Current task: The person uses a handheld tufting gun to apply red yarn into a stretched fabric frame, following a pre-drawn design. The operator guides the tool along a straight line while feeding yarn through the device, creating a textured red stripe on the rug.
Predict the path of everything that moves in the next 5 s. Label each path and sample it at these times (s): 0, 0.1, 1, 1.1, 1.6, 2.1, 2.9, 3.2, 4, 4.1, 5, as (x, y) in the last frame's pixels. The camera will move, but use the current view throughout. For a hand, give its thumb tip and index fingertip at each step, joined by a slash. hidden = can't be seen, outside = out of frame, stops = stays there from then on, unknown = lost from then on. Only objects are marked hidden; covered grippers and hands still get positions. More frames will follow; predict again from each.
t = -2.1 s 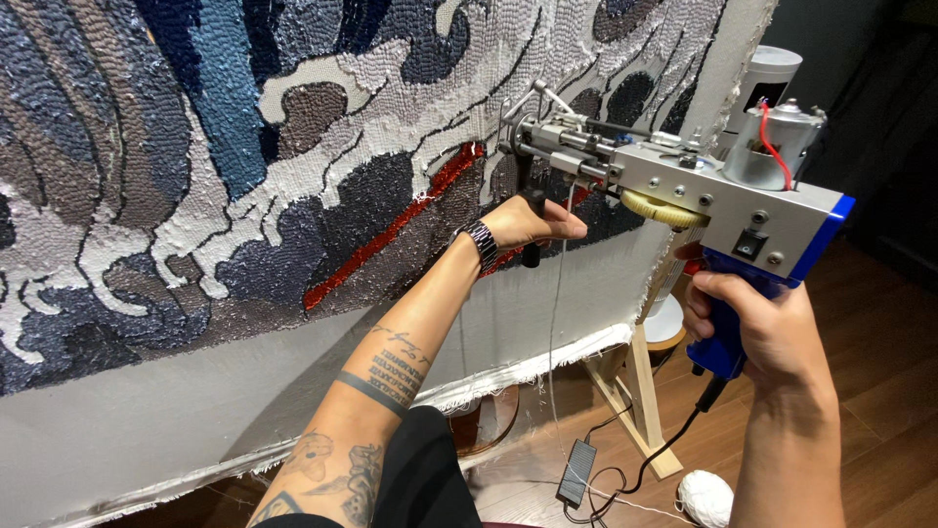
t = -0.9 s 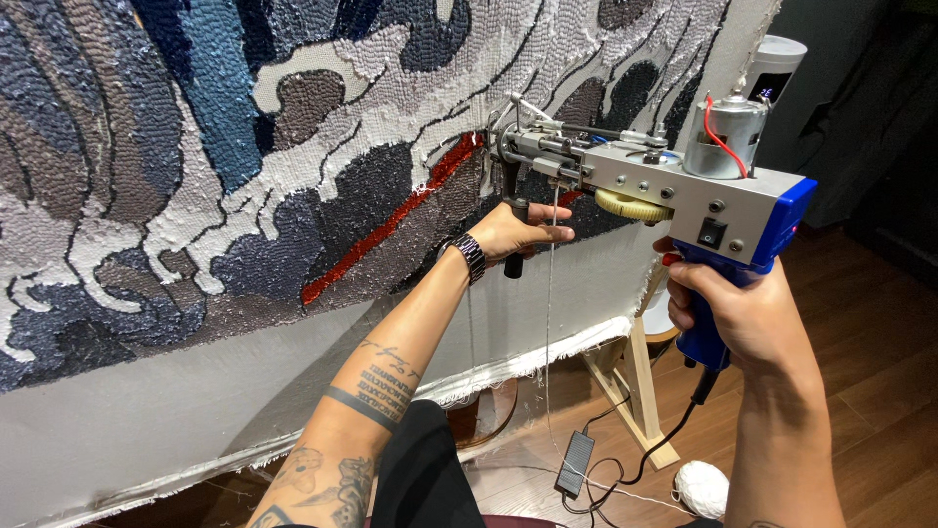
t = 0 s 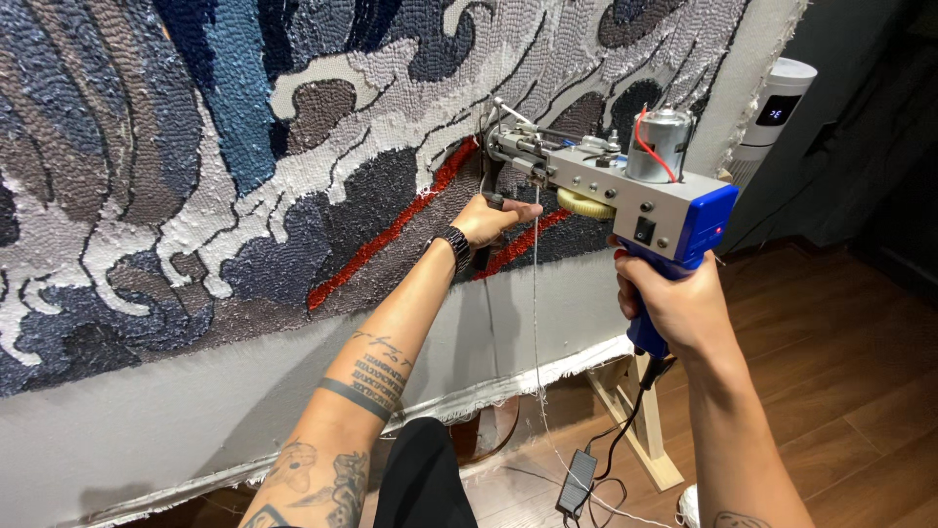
blue and silver tufting gun: (623, 195) (620, 197) (637, 194) (634, 195) (630, 186) (644, 186) (658, 193) (684, 202) (726, 214) (718, 212) (681, 215)
white yarn strand: (535, 301) (535, 300) (541, 290) (541, 288) (581, 269) (550, 249) (561, 287) (557, 297) (573, 314) (571, 315) (560, 314)
left hand: (538, 209)/(529, 207) (534, 211)/(524, 209) (524, 206)/(517, 205) (526, 206)/(520, 202) (537, 192)/(527, 179) (544, 183)/(537, 169) (559, 190)/(562, 184) (565, 205)/(575, 209) (584, 230)/(588, 233) (583, 234)/(586, 238) (577, 234)/(583, 232)
right hand: (616, 260)/(622, 275) (616, 261)/(621, 279) (621, 258)/(622, 256) (623, 258)/(622, 256) (621, 250)/(623, 250) (625, 243)/(629, 247) (642, 259)/(649, 265) (672, 272)/(659, 262) (715, 288)/(696, 278) (710, 288)/(703, 287) (677, 286)/(671, 276)

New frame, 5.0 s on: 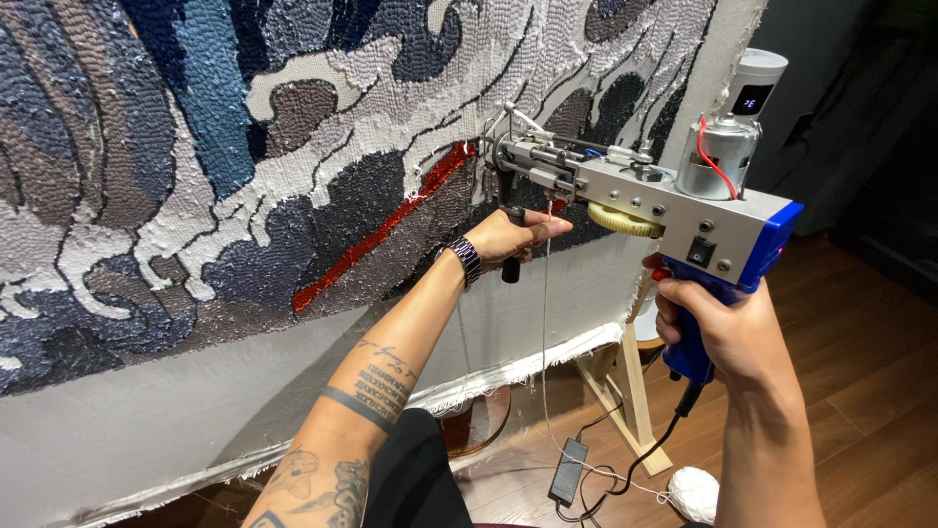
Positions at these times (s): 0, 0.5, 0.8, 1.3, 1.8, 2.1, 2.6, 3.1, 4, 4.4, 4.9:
blue and silver tufting gun: (665, 208) (644, 193) (619, 182) (621, 189) (630, 176) (644, 181) (692, 199) (691, 205) (665, 196) (635, 176) (628, 181)
white yarn strand: (545, 308) (539, 300) (529, 288) (554, 271) (580, 261) (536, 243) (544, 285) (551, 302) (542, 298) (535, 290) (533, 290)
left hand: (562, 227)/(568, 226) (553, 212)/(561, 214) (536, 195)/(533, 200) (539, 189)/(536, 174) (541, 176)/(534, 159) (547, 182)/(544, 167) (566, 196)/(570, 200) (564, 224)/(569, 227) (568, 227)/(568, 224) (556, 202)/(551, 199) (555, 193)/(546, 180)
right hand: (659, 281)/(654, 271) (639, 262)/(635, 257) (619, 252)/(622, 272) (614, 256)/(621, 268) (621, 248)/(626, 249) (627, 247)/(631, 250) (678, 271)/(675, 267) (682, 282)/(675, 278) (657, 268)/(652, 261) (623, 246)/(628, 256) (620, 251)/(619, 246)

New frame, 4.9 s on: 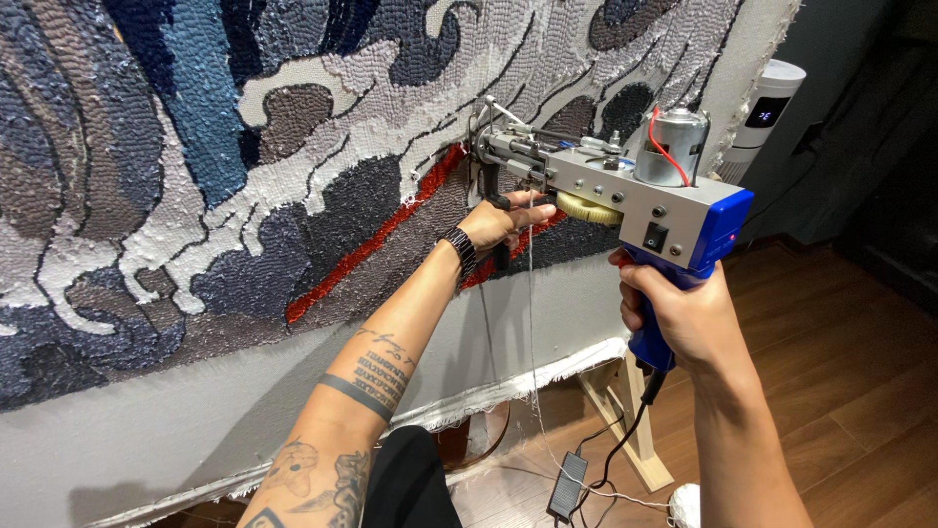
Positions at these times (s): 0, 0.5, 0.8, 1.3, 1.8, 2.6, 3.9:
blue and silver tufting gun: (627, 199) (631, 204) (637, 193) (648, 188) (690, 210) (708, 227) (636, 209)
white yarn strand: (531, 308) (528, 298) (551, 289) (594, 264) (580, 309) (576, 328) (560, 313)
left hand: (553, 210)/(544, 196) (543, 208)/(538, 188) (543, 205)/(538, 181) (553, 196)/(545, 177) (568, 212)/(580, 212) (583, 243)/(584, 246) (559, 222)/(556, 213)
right hand: (621, 274)/(619, 268) (621, 277)/(619, 273) (627, 267)/(631, 269) (632, 267)/(630, 264) (678, 288)/(669, 277) (699, 305)/(693, 304) (627, 282)/(635, 288)

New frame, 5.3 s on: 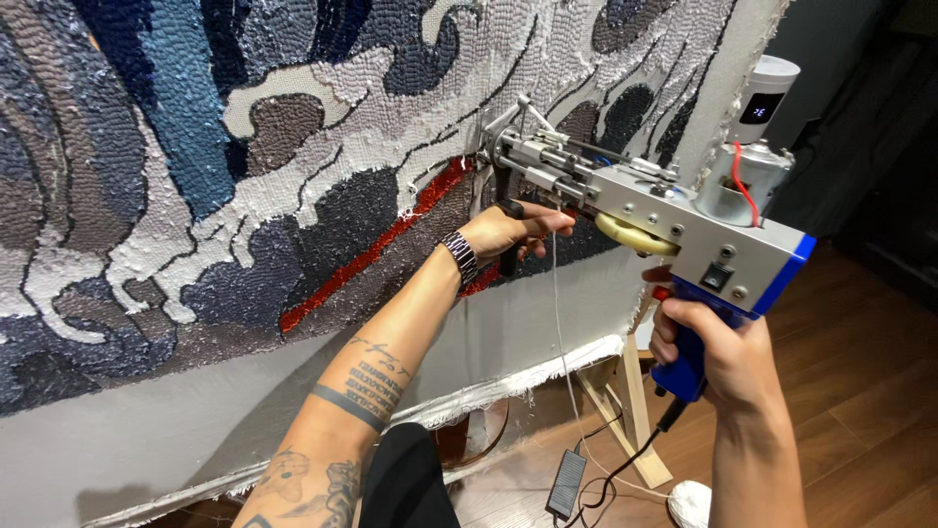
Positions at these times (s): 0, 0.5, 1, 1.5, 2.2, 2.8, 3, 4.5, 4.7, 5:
blue and silver tufting gun: (677, 227) (719, 238) (735, 248) (737, 249) (695, 231) (635, 213) (632, 214) (660, 212) (674, 224) (714, 237)
white yarn strand: (560, 315) (566, 329) (572, 330) (570, 340) (560, 330) (546, 313) (544, 311) (591, 297) (588, 314) (613, 301)
left hand: (562, 219)/(572, 218) (584, 231)/(580, 235) (587, 243)/(587, 241) (587, 254)/(587, 251) (577, 256)/(578, 243) (557, 215)/(551, 208) (555, 212)/(548, 206) (562, 205)/(557, 182) (563, 211)/(572, 207) (576, 224)/(589, 220)
right hand: (664, 300)/(649, 286) (702, 319)/(702, 311) (717, 327)/(701, 311) (720, 332)/(703, 307) (683, 311)/(669, 298) (621, 290)/(626, 292) (619, 291)/(619, 289) (640, 288)/(641, 291) (659, 294)/(646, 278) (695, 318)/(706, 316)

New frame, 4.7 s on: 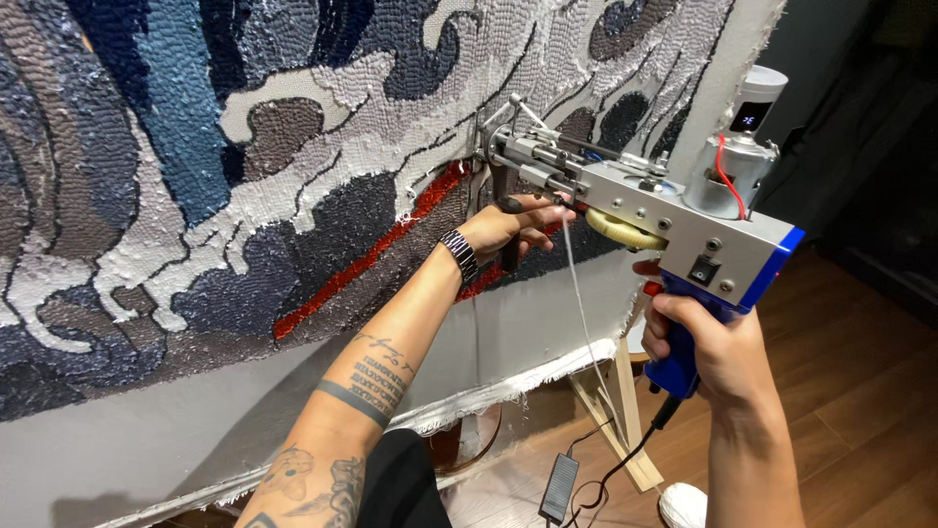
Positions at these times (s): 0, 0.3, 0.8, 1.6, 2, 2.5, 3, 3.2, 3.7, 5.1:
blue and silver tufting gun: (668, 226) (707, 239) (706, 256) (755, 269) (744, 269) (717, 253) (695, 240) (690, 237) (652, 213) (691, 238)
white yarn strand: (583, 315) (607, 302) (598, 324) (591, 341) (576, 343) (594, 336) (576, 338) (586, 340) (576, 319) (553, 323)
left hand: (558, 213)/(567, 209) (572, 226)/(584, 222) (576, 240)/(593, 239) (595, 267)/(596, 267) (574, 271)/(576, 273) (583, 265)/(586, 249) (580, 256)/(580, 241) (577, 252)/(578, 240) (563, 221)/(559, 214) (560, 217)/(548, 222)
right hand: (655, 295)/(642, 279) (691, 317)/(701, 316) (695, 334)/(687, 315) (740, 349)/(729, 325) (729, 350)/(725, 339) (706, 338)/(707, 329) (686, 321)/(673, 306) (682, 315)/(662, 297) (638, 292)/(645, 298) (677, 319)/(688, 327)

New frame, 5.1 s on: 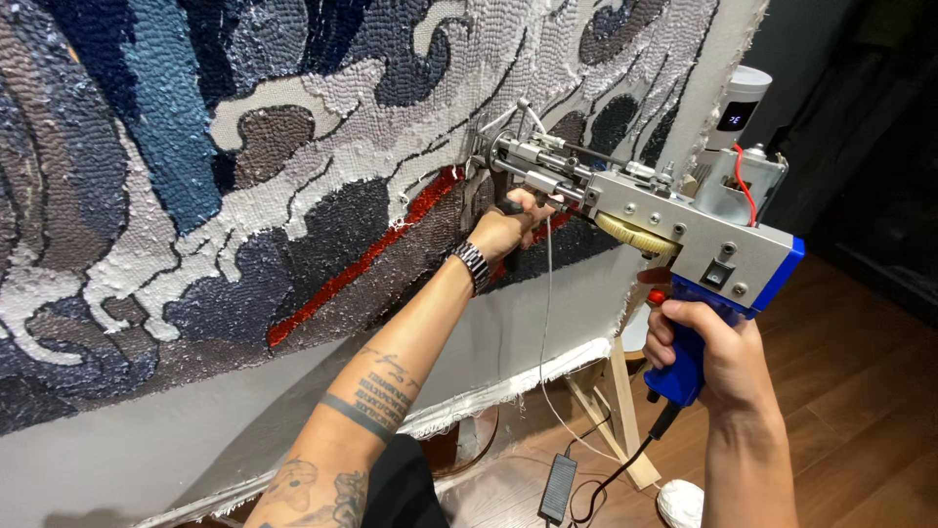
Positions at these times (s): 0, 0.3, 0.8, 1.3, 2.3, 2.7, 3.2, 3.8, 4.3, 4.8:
blue and silver tufting gun: (679, 227) (700, 242) (730, 258) (708, 246) (638, 217) (636, 227) (644, 221) (703, 243) (719, 246) (698, 236)
white yarn strand: (547, 315) (572, 321) (557, 335) (569, 339) (542, 324) (535, 316) (576, 286) (571, 317) (571, 339) (571, 340)
left hand: (552, 211)/(540, 216) (567, 219)/(568, 222) (584, 244)/(580, 247) (581, 250)/(579, 238) (553, 219)/(545, 212) (557, 211)/(544, 196) (554, 207)/(537, 189) (563, 232)/(574, 231) (575, 247)/(578, 249) (571, 253)/(578, 246)
right hand: (667, 305)/(677, 313) (686, 320)/(693, 328) (714, 337)/(723, 335) (698, 324)/(686, 308) (631, 289)/(633, 288) (629, 294)/(625, 289) (633, 289)/(630, 288) (689, 316)/(693, 316) (708, 327)/(719, 325) (687, 318)/(685, 306)

